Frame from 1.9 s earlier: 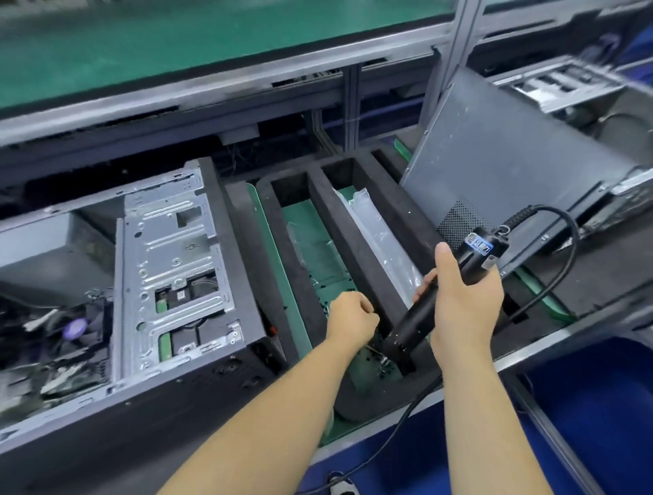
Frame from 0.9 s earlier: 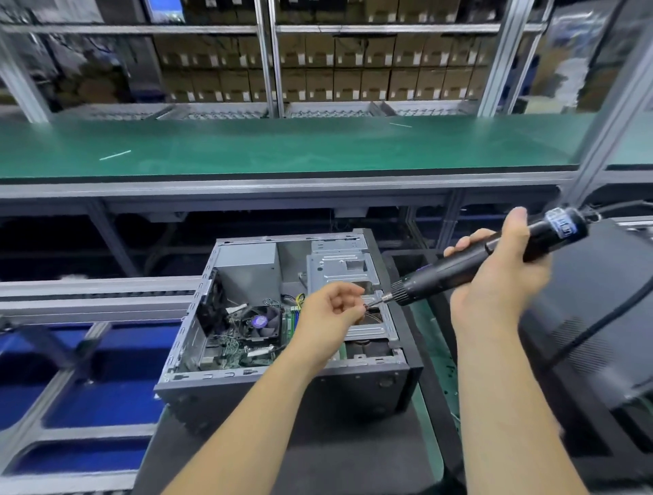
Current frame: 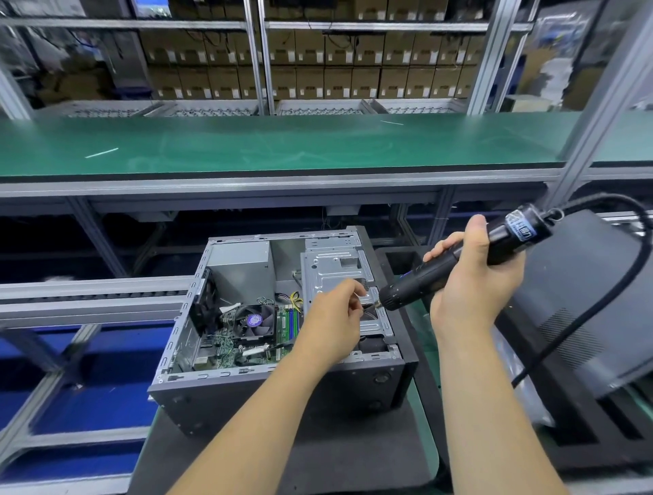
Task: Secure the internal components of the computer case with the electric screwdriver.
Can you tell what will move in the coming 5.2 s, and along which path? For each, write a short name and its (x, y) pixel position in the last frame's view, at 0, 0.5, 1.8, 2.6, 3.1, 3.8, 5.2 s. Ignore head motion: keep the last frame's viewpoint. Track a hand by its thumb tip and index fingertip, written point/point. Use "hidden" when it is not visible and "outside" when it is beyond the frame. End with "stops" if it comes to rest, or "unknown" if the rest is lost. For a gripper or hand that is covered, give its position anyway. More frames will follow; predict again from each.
black electric screwdriver: (461, 260) (472, 266) (465, 260) (464, 261) (455, 262) (426, 259) (329, 284)
small screw: (365, 305) (363, 307) (358, 307) (356, 310) (353, 314) (347, 320) hidden
left hand: (354, 308)/(366, 297) (355, 311)/(360, 294) (352, 316)/(355, 297) (350, 319)/(351, 300) (347, 317)/(350, 300) (340, 325)/(349, 306) (313, 307)/(310, 316)
right hand: (472, 218)/(480, 232) (492, 223)/(499, 236) (479, 214)/(479, 226) (483, 217)/(485, 227) (463, 220)/(473, 231) (420, 221)/(435, 228) (297, 284)/(313, 273)

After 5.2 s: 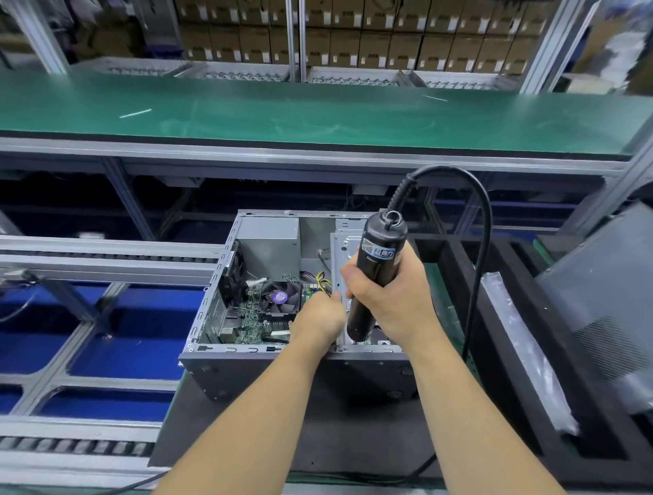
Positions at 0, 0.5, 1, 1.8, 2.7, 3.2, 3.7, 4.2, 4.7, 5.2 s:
black electric screwdriver: (373, 274) (382, 272) (388, 272) (387, 271) (374, 268) (372, 269) (386, 265) (415, 267) (452, 254) (502, 285)
right hand: (339, 271)/(357, 261) (349, 271)/(363, 264) (356, 274)/(363, 270) (351, 272)/(368, 268) (340, 273)/(354, 266) (338, 275)/(353, 268) (348, 250)/(372, 254) (403, 226)/(417, 241) (460, 204)/(465, 224) (518, 249)/(502, 265)

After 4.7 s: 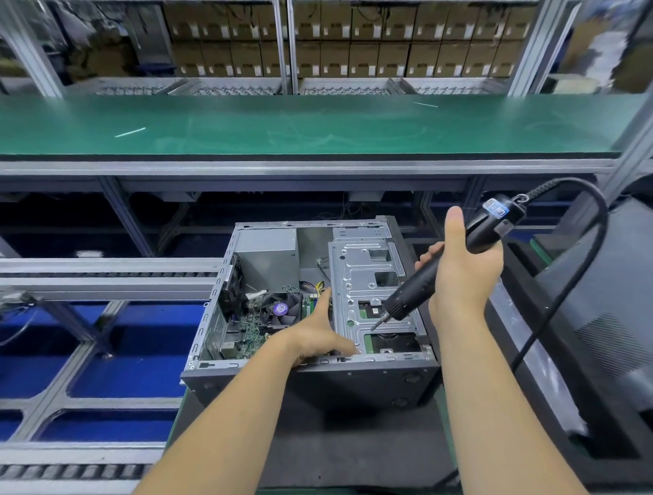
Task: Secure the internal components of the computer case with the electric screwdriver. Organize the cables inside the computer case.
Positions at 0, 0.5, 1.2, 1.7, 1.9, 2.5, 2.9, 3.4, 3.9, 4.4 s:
black electric screwdriver: (449, 259) (499, 288) (544, 358) (492, 424) (424, 458) outside outside outside outside outside
left hand: (355, 350)/(336, 289) (486, 329)/(464, 290) (483, 348)/(495, 323) (470, 336)/(492, 345) (342, 326)/(355, 324) outside outside outside outside outside
right hand: (453, 210)/(460, 229) (514, 251)/(499, 268) (518, 288)/(516, 304) (449, 392)/(446, 379) (388, 447)/(396, 430) outside outside outside outside outside

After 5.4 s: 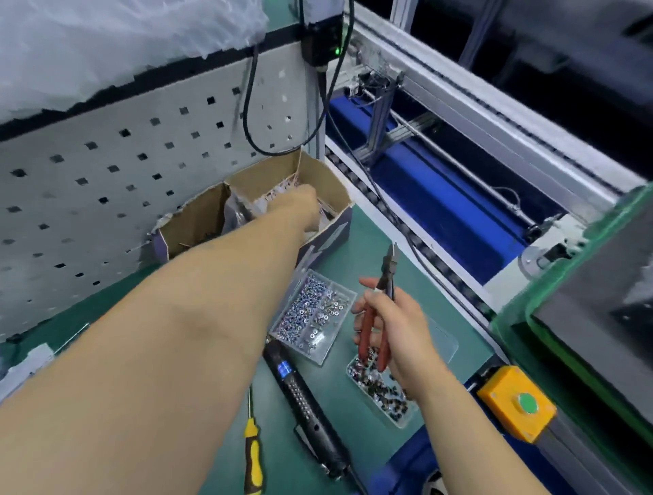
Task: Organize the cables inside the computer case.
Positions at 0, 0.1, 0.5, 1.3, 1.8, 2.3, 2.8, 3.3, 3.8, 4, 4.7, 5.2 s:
red-handled cutting pliers: (380, 311) (373, 301) (374, 291) (449, 295) outside outside outside stops
white zip tie: hidden hidden (298, 169) (386, 191) outside outside outside outside outside outside outside outside
left hand: (306, 221)/(305, 211) (301, 221)/(306, 220) (298, 202)/(299, 204) (390, 186)/(393, 189) outside outside outside outside outside outside outside outside
right hand: (363, 296)/(358, 283) (356, 287)/(350, 275) (357, 278)/(353, 266) (427, 270)/(425, 262) outside outside outside outside outside outside outside outside

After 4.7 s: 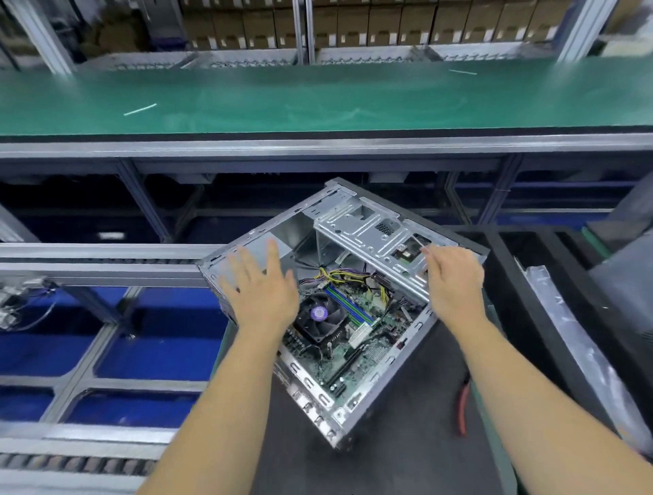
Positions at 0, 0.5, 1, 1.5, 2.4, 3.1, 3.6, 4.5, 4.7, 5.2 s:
open computer case: (342, 301) (343, 303) (360, 303) (362, 312) stops
white zip tie: (418, 245) (402, 266) (428, 243) (438, 266) (391, 269) (366, 300) (366, 306) (359, 303) (361, 301) (370, 299)
bundle of yellow, black and purple cables: (342, 277) (342, 277) (342, 277) (342, 277) (358, 284) (355, 285) (356, 284) (354, 285) (355, 285) (360, 283)
left hand: (286, 273)/(267, 239) (287, 243)/(261, 223) (303, 262)/(268, 244) (298, 279)/(266, 265) (330, 294)/(337, 290) (328, 298)/(327, 287) (334, 298)/(324, 287) (327, 292)/(327, 288) (330, 293)/(335, 295) (343, 298)/(344, 270)
right hand: (439, 255)/(429, 274) (413, 287)/(410, 274) (456, 267)/(448, 250) (470, 292)/(457, 266) (395, 276)/(382, 284) (382, 316)/(371, 320) (381, 319)/(372, 322) (370, 319)/(364, 321) (374, 314)/(369, 315) (390, 307)/(383, 316)

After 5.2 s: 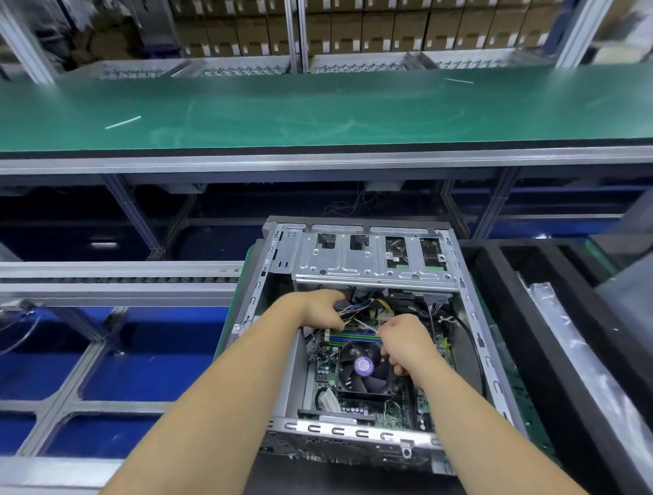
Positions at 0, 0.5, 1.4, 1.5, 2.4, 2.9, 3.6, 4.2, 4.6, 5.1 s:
white zip tie: (367, 327) (378, 319) (372, 328) (373, 324) (368, 324) (366, 323) (360, 317) (365, 316) stops
bundle of yellow, black and purple cables: (356, 308) (362, 307) (367, 311) (367, 313) (353, 322) (356, 321) (362, 308) (367, 309) stops
left hand: (339, 326)/(340, 293) (346, 317)/(343, 311) (347, 315)/(345, 304) (350, 317)/(347, 305) (343, 314)/(338, 315) (342, 311)/(344, 307) (350, 301)/(352, 302) (358, 303)/(359, 303) (351, 301)/(350, 302) (357, 298)/(356, 305)
right hand: (389, 336)/(382, 345) (387, 344)/(382, 341) (390, 334)/(393, 333) (384, 328)/(384, 331) (359, 322)/(355, 319) (360, 324)/(358, 321) (365, 327)/(363, 323) (380, 319)/(370, 314) (381, 319)/(373, 317) (370, 316)/(371, 316)

